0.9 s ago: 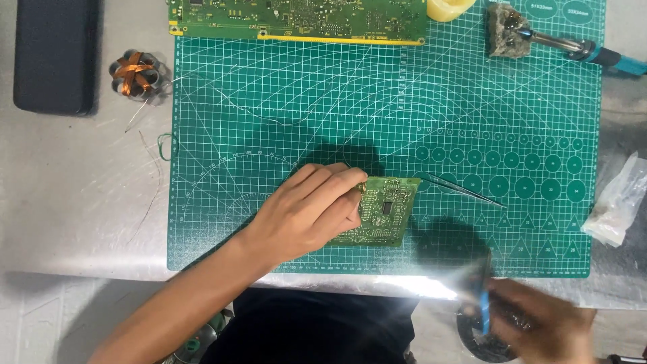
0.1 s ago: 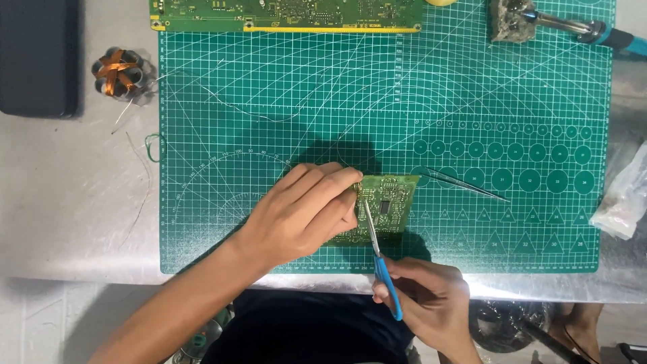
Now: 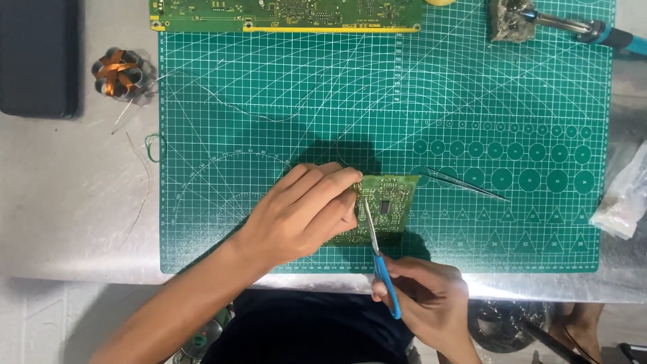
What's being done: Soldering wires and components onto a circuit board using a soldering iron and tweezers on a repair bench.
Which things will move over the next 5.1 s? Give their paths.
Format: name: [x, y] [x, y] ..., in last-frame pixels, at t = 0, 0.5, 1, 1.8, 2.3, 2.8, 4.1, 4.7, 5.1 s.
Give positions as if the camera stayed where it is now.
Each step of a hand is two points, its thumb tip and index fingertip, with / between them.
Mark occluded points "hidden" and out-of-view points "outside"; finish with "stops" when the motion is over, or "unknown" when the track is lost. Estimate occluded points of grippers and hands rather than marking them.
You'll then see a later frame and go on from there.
small green circuit board: [368, 209] [368, 209] [368, 210] [360, 208] [355, 210] [367, 203] [372, 189] stops
blue-handled scissors: [380, 262] [379, 259] [378, 257] [385, 278] [477, 264] [481, 240] stops
metal tweezers: [468, 185] [468, 185] [468, 185] [468, 185] [468, 185] hidden [420, 177] [399, 175] [393, 178]
left hand: [342, 192]/[346, 197] [344, 190]/[347, 198] [344, 190]/[346, 198] [341, 189]/[341, 187] [306, 201]/[326, 156] [358, 267]/[336, 203] [350, 251]/[342, 165] [343, 242]/[350, 176] [344, 245]/[348, 175]
right hand: [373, 287]/[373, 264] [373, 283]/[374, 262] [371, 284]/[374, 262] [378, 312]/[384, 274] [492, 324]/[487, 267] [476, 196]/[482, 167] [414, 188]/[406, 177] [398, 184]/[392, 179] [395, 186]/[390, 181]

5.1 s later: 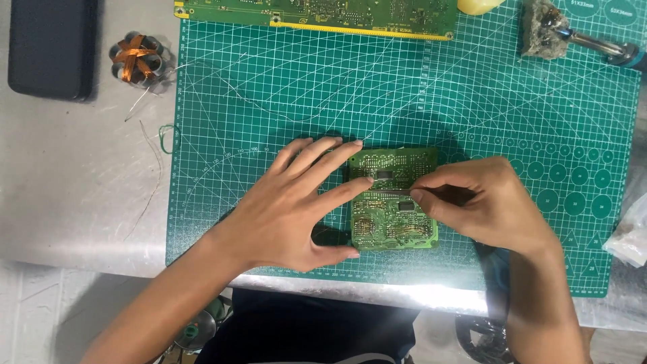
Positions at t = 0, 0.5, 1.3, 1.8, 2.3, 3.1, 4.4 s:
metal tweezers: [416, 191] [415, 191] [415, 192] [412, 192] [412, 191] [432, 193] [416, 194]
left hand: [361, 257]/[369, 185] [361, 256]/[371, 182] [360, 257]/[372, 180] [360, 257]/[373, 178] [361, 257]/[373, 178] [361, 263]/[369, 165] [360, 260]/[371, 183]
right hand: [416, 199]/[410, 194] [416, 199]/[407, 194] [416, 201]/[409, 196] [414, 203]/[404, 194] [414, 204]/[404, 193] [430, 199]/[424, 191] [416, 200]/[409, 196]

